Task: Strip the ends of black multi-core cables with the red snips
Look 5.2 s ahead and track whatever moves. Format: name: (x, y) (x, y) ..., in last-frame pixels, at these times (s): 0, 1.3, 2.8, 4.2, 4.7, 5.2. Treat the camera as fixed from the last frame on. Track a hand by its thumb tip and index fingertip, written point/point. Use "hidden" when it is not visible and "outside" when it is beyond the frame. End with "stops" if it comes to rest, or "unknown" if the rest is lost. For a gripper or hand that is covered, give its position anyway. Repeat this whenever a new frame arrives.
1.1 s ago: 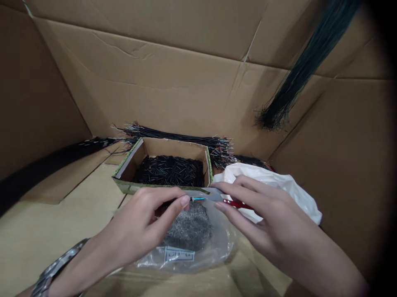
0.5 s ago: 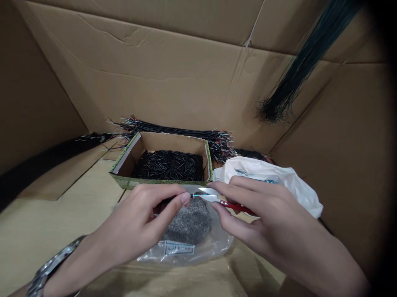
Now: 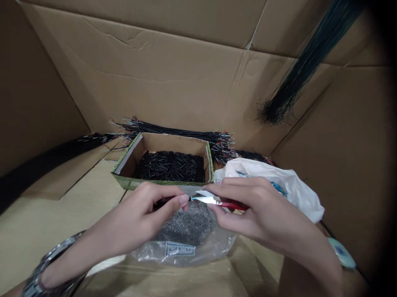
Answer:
red snips: (220, 201) (207, 206) (235, 213) hidden (273, 192) hidden
black multi-core cable: (167, 200) (167, 203) (186, 204) (171, 182) (127, 250) outside
blue foil strip: (196, 198) hidden (212, 200) outside hidden hidden
left hand: (186, 200)/(186, 210) (184, 200)/(180, 214) (185, 204)/(184, 224) (176, 185)/(178, 190) (177, 179)/(171, 190) (42, 3)/(83, 52)
right hand: (211, 206)/(205, 205) (204, 206)/(204, 212) (197, 204)/(206, 215) outside (267, 188)/(269, 193) unknown

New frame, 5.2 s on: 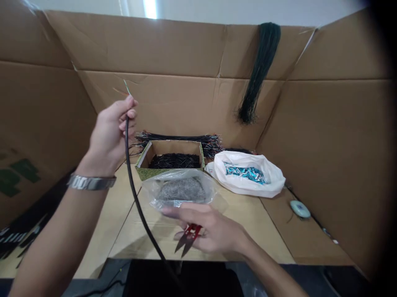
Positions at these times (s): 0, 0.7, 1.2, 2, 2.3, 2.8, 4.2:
red snips: (190, 235) (244, 127) (223, 133) (205, 138) (195, 151) (209, 145) (199, 158)
black multi-core cable: (135, 198) (184, 161) (164, 172) (179, 164) (172, 171) (177, 175) (168, 164)
left hand: (134, 97)/(143, 107) (123, 108)/(134, 125) (170, 150)/(178, 162) (183, 157)/(186, 167) (177, 150)/(173, 159) (183, 156)/(183, 168) (179, 154)/(177, 162)
right hand: (174, 241)/(154, 219) (233, 112)/(208, 139) unknown

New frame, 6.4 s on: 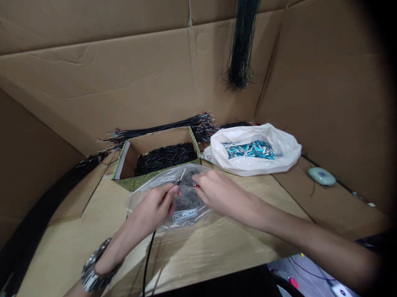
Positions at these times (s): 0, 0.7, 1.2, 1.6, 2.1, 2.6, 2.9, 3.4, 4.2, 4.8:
red snips: (196, 185) (190, 188) (201, 186) (199, 187) (202, 182) (198, 182) (192, 181) (201, 178) (196, 184) (202, 173)
black multi-core cable: (158, 221) (161, 210) (166, 211) (178, 198) (162, 209) (173, 198) (175, 199) (168, 210) (169, 213) (163, 205)
left hand: (178, 187)/(178, 202) (183, 189)/(181, 200) (182, 187)/(176, 209) (186, 191)/(184, 206) (178, 185)/(178, 200) (182, 190)/(180, 204) (184, 190)/(179, 206) (182, 183)/(185, 199) (185, 184)/(185, 202) (175, 178)/(182, 193)
right hand: (197, 188)/(197, 193) (196, 188)/(196, 195) (201, 190)/(200, 192) (198, 188)/(201, 198) (199, 185)/(199, 187) (197, 185)/(198, 191) (197, 187)/(197, 195) (202, 182)/(206, 190) (198, 184)/(197, 191) (204, 176)/(203, 182)

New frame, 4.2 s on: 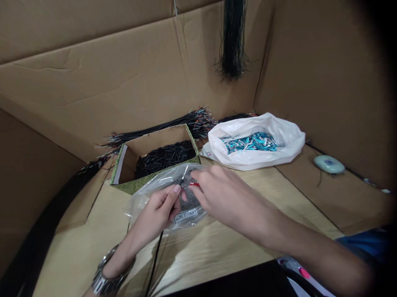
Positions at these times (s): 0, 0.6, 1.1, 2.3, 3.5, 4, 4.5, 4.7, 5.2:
red snips: (193, 184) (198, 173) (195, 182) (198, 183) (203, 150) (195, 147) (189, 149) (189, 154) (194, 152)
black multi-core cable: (167, 216) (160, 209) (170, 198) (174, 196) (159, 188) (156, 179) (154, 176) (155, 177) (163, 182)
left hand: (182, 185)/(184, 203) (170, 180)/(180, 195) (181, 184)/(171, 211) (187, 186)/(187, 202) (172, 183)/(177, 191) (167, 176)/(171, 174) (161, 168)/(173, 184) (162, 170)/(173, 190) (170, 174)/(176, 192)
right hand: (195, 184)/(195, 192) (201, 175)/(201, 181) (198, 188)/(185, 177) (203, 186)/(197, 188) (197, 156)/(199, 160) (174, 151)/(188, 163) (170, 156)/(176, 164) (169, 160)/(173, 171) (174, 157)/(184, 167)

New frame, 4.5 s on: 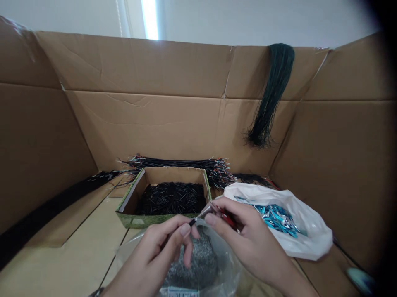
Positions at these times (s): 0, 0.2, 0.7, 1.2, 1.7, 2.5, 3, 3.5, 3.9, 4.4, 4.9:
red snips: (225, 217) (224, 223) (229, 222) (229, 226) (233, 254) (226, 246) (205, 234) (245, 281) outside (242, 256) (224, 232)
black multi-core cable: (180, 231) (182, 234) (187, 241) (179, 232) (175, 243) (179, 242) (182, 240) (180, 256) (185, 276) (188, 252) (171, 237)
left hand: (191, 226)/(196, 249) (193, 229)/(195, 258) (198, 237)/(197, 262) (192, 227)/(194, 245) (198, 240)/(205, 242) (198, 241)/(203, 245) (191, 239)/(194, 244) (203, 259)/(197, 289) (203, 283)/outside (196, 249)/(204, 277) (188, 232)/(195, 226)
right hand: (204, 217)/(208, 228) (202, 221)/(203, 235) (207, 219)/(215, 235) (211, 223)/(209, 227) (233, 258)/(217, 228) (225, 250)/(213, 227) (213, 246)/(206, 235) (222, 279)/(209, 270) outside/(205, 292) (214, 242)/(220, 259) (201, 224)/(211, 242)

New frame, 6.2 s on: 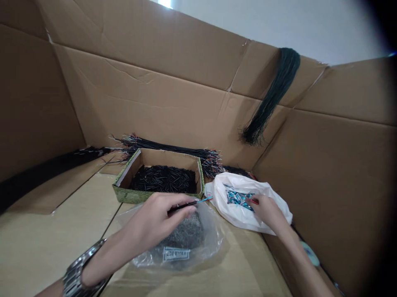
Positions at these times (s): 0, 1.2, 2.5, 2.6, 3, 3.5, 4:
red snips: (252, 200) (227, 208) (238, 210) (238, 213) (228, 223) (231, 231) (241, 216)
black multi-core cable: (181, 206) (178, 217) (194, 213) (194, 217) (190, 207) (182, 201) (185, 204)
left hand: (194, 206)/(198, 208) (194, 212)/(192, 237) (197, 208)/(203, 234) (198, 209)/(203, 237) (195, 202)/(192, 227) (205, 264)/(196, 196) (196, 248)/(190, 191)
right hand: (245, 199)/(248, 202) (199, 207)/(197, 208) (207, 198)/(206, 204) (206, 200)/(207, 202) (202, 203)/(201, 201) (202, 212)/(194, 191) (211, 205)/(204, 227)

